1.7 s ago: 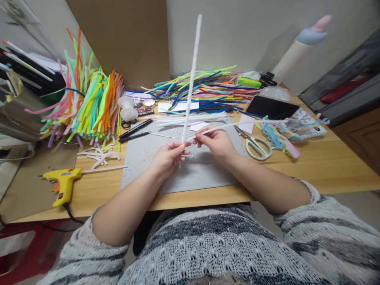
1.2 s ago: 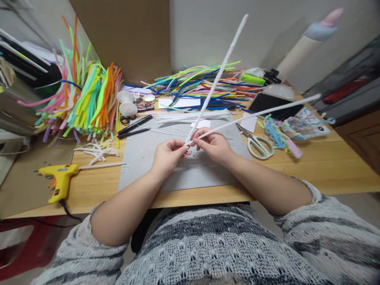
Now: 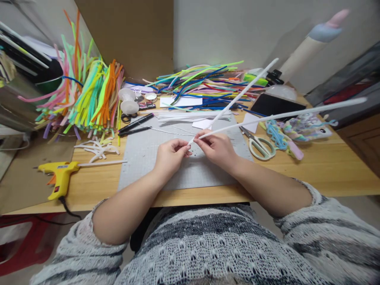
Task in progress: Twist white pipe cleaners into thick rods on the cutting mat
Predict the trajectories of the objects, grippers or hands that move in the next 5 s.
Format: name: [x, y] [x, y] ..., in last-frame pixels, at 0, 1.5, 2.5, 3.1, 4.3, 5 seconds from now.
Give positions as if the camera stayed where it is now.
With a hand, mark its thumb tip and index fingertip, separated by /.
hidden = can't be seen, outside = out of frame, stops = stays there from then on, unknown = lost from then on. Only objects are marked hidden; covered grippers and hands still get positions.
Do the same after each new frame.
white twisted pipe cleaner rod: [232, 127] [232, 117] [216, 92] [229, 97] [210, 105] [191, 130]
left hand: [190, 146]/[189, 146] [191, 146]/[191, 145] [193, 147]/[192, 149] [191, 142]/[188, 144] [189, 151]/[192, 151] [183, 144]/[186, 145]
right hand: [195, 141]/[195, 143] [191, 141]/[193, 147] [208, 134]/[205, 124] [196, 149]/[192, 149] [190, 141]/[194, 147] [197, 132]/[194, 130]

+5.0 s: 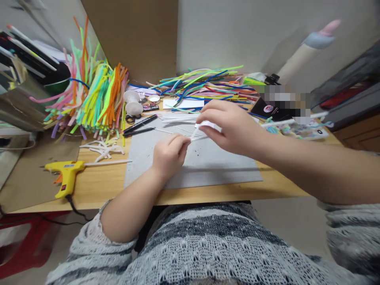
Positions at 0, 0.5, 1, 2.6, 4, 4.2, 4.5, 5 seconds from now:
white twisted pipe cleaner rod: [196, 130] [208, 87] [199, 86] [255, 127] [248, 157] [244, 165] [240, 170] [249, 177]
left hand: [188, 143]/[191, 144] [188, 134]/[185, 137] [189, 134]/[186, 139] [185, 142]/[187, 141] unknown
right hand: [202, 131]/[199, 130] [188, 142]/[186, 145] [190, 140]/[190, 145] [193, 140]/[191, 139] [220, 119]/[220, 121] [212, 128]/[213, 129] [208, 136]/[209, 138] [202, 164]/[208, 166]

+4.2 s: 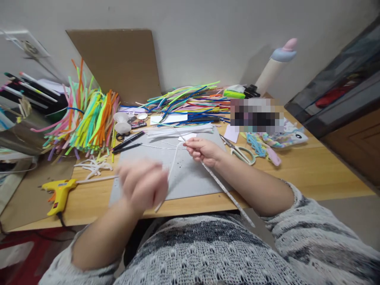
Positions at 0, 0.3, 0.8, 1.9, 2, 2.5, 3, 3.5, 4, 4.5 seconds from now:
white twisted pipe cleaner rod: [215, 177] [213, 182] [213, 189] [212, 189] [210, 190] [209, 186] [211, 191] [212, 190] [208, 193] [207, 190]
right hand: [184, 144]/[187, 145] [181, 151]/[185, 153] [174, 179]/[180, 180] [174, 177]/[177, 180] [174, 182]/[177, 184] [178, 160]/[180, 162] [173, 181]/[174, 181] [175, 166]/[178, 168] [172, 182]/[172, 181] [177, 166]/[178, 164]

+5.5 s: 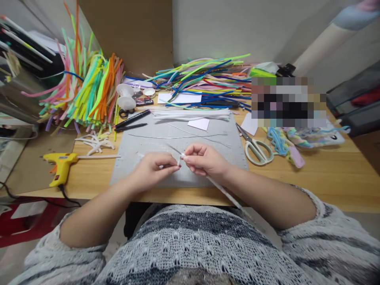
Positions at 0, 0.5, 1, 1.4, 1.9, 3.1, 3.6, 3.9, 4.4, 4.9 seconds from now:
left hand: [179, 169]/[177, 173] [173, 159]/[174, 163] [169, 167]/[171, 168] [174, 161]/[174, 164] [172, 149]/[172, 151] [169, 158]/[167, 162] [174, 168]/[169, 172] [171, 144]/[169, 147] [172, 142]/[168, 146] [177, 154]/[174, 157]
right hand: [183, 159]/[185, 159] [177, 181]/[178, 179] [178, 162]/[178, 161] [181, 167]/[181, 164] [178, 169]/[176, 166] [178, 164]/[172, 160] [182, 157]/[174, 149] [180, 166]/[172, 160] [182, 161]/[172, 154] [185, 152]/[177, 144]

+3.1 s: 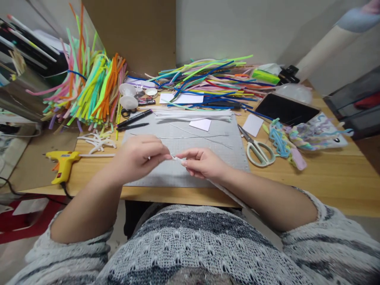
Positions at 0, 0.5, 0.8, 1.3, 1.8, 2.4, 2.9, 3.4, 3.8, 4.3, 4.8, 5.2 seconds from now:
left hand: [171, 158]/[168, 161] [176, 168]/[171, 171] [173, 143]/[170, 146] [174, 142]/[170, 146] [179, 153]/[175, 156] [177, 153]/[175, 154] [175, 156]/[176, 159] [172, 148]/[173, 151] [164, 138]/[168, 143] [168, 147]/[170, 150] [171, 149]/[172, 151] [173, 147]/[171, 151]
right hand: [180, 164]/[173, 160] [183, 157]/[175, 148] [181, 165]/[173, 160] [183, 161]/[174, 154] [187, 152]/[178, 144] [187, 152]/[178, 142] [188, 152]/[180, 141] [189, 154]/[178, 143] [185, 162]/[171, 152] [185, 161]/[172, 151] [187, 156]/[175, 144] [190, 155]/[176, 142]

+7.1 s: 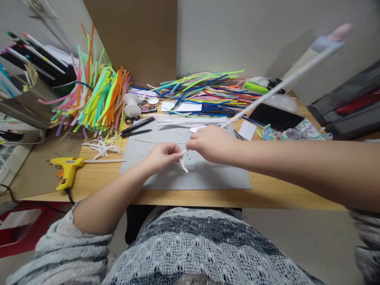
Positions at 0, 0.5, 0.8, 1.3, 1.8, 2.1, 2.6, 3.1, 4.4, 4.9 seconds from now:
white twisted pipe cleaner rod: [258, 101] [219, 112] [208, 89] [193, 84] [178, 84] [178, 88] [177, 87] [199, 87] [214, 92] [216, 98]
left hand: [184, 155]/[181, 158] [190, 154]/[185, 157] [186, 150]/[182, 153] [184, 144]/[181, 147] [190, 140]/[186, 144] [190, 144]/[187, 147] [187, 143]/[184, 146] [191, 146]/[189, 149] [199, 152]/[194, 155] [200, 154]/[194, 157]
right hand: [195, 149]/[194, 152] [190, 146]/[191, 150] [199, 126]/[196, 125] [186, 145]/[184, 150] [183, 150]/[183, 151] [183, 151]/[186, 156] [180, 153]/[188, 159] [198, 134]/[193, 133] [196, 137]/[196, 137] [200, 135]/[195, 125]

